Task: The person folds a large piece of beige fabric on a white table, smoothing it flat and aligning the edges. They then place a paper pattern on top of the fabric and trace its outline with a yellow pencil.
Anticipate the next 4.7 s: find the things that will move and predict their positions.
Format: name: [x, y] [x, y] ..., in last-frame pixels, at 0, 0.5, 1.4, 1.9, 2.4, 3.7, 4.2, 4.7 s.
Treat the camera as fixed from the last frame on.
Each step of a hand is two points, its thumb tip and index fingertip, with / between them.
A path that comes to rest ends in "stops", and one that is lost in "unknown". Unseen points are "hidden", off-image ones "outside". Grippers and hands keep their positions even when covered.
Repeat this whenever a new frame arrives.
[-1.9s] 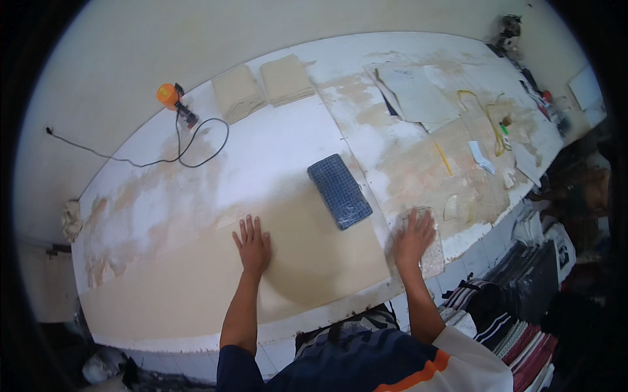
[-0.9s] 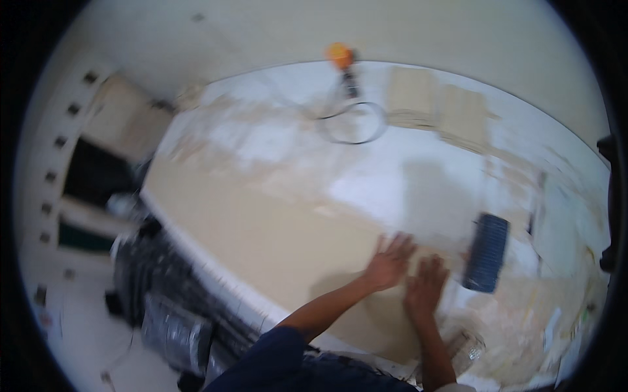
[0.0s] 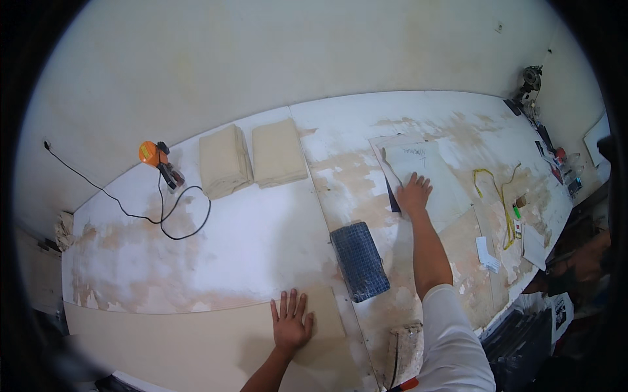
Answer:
white paper pattern with handwriting: [432, 184] [439, 150] [222, 339] outside [240, 359] [250, 356] stops
left hand: [312, 315]/[304, 295] [313, 288]/[304, 266] [170, 367]/[172, 351] [130, 364]/[105, 357] [246, 373]/[235, 357] [251, 369]/[238, 354] [249, 370]/[238, 355] [242, 373]/[232, 357]
right hand: [402, 188]/[415, 177] [455, 142]/[452, 137] [321, 366]/[316, 346] [302, 350]/[295, 341] [345, 353]/[350, 346] [351, 345]/[360, 343] [350, 344]/[359, 342] [346, 349]/[353, 346]

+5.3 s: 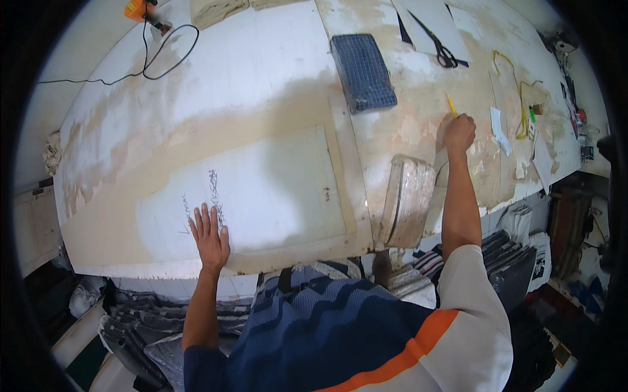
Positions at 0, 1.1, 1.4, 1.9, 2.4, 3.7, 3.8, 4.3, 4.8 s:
white paper pattern with handwriting: [243, 196] [243, 190] [243, 190] [243, 190] [243, 190] [232, 196] [232, 196] [232, 201] [230, 202]
yellow pencil: [454, 112] [357, 235] [354, 242] [350, 238] [354, 248] [338, 246] [340, 241] [343, 248] [342, 241]
left hand: [223, 228]/[212, 208] [243, 221]/[240, 206] [323, 237]/[338, 226] [323, 239]/[341, 226] [295, 227]/[295, 209] unknown
right hand: [455, 119]/[458, 120] [359, 243]/[360, 231] [356, 252]/[357, 240] [352, 251]/[353, 237] [354, 254]/[354, 238] [336, 246]/[324, 231] [338, 243]/[329, 228] [343, 245]/[332, 234] [344, 236]/[333, 225]

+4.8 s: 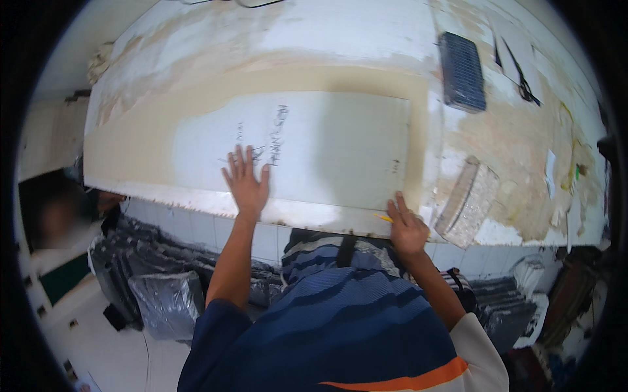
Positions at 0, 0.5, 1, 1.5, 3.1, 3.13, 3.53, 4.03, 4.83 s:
white paper pattern with handwriting: [292, 147] [287, 146] [284, 141] [259, 147] [259, 147] [259, 147] [255, 153] [214, 153] [71, 118]
yellow pencil: [397, 221] [398, 216] [403, 211] [239, 137] [203, 100] [202, 100] [192, 118] [144, 143] [87, 52]
left hand: [266, 167]/[248, 148] [267, 163]/[246, 145] [210, 147]/[194, 147] [216, 153]/[201, 147] [223, 151]/[208, 134] [222, 151]/[208, 134] [203, 173]/[194, 167] [185, 193]/[173, 179] [70, 175]/[65, 168]
right hand: [397, 219]/[392, 204] [398, 211]/[397, 202] [404, 212]/[406, 201] [247, 144]/[241, 134] [207, 93]/[203, 98] [206, 93]/[203, 98] [197, 125]/[185, 116] [145, 139]/[141, 140] [91, 57]/[92, 56]

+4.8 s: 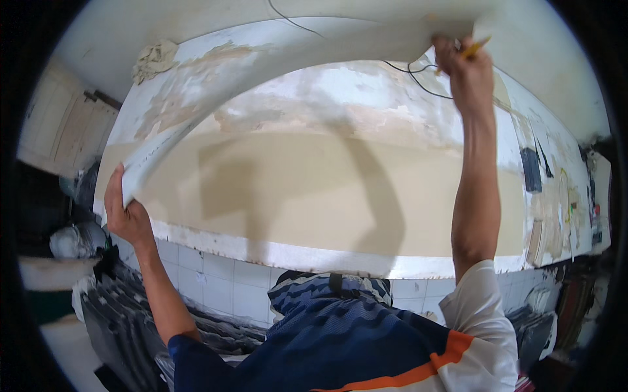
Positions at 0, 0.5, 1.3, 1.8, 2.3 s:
white paper pattern with handwriting: [265, 67] [266, 169] [274, 184] [274, 180] [279, 177]
yellow pencil: [469, 51] [401, 190] [373, 196] [377, 190] [352, 233]
left hand: [123, 188]/[120, 168] [147, 154]/[148, 146] [260, 199]/[250, 174] [265, 195]/[252, 172] [259, 194]/[248, 171]
right hand: [438, 47]/[428, 41] [380, 182]/[384, 192] [369, 189]/[376, 194] [371, 183]/[379, 188] [352, 231]/[359, 229]

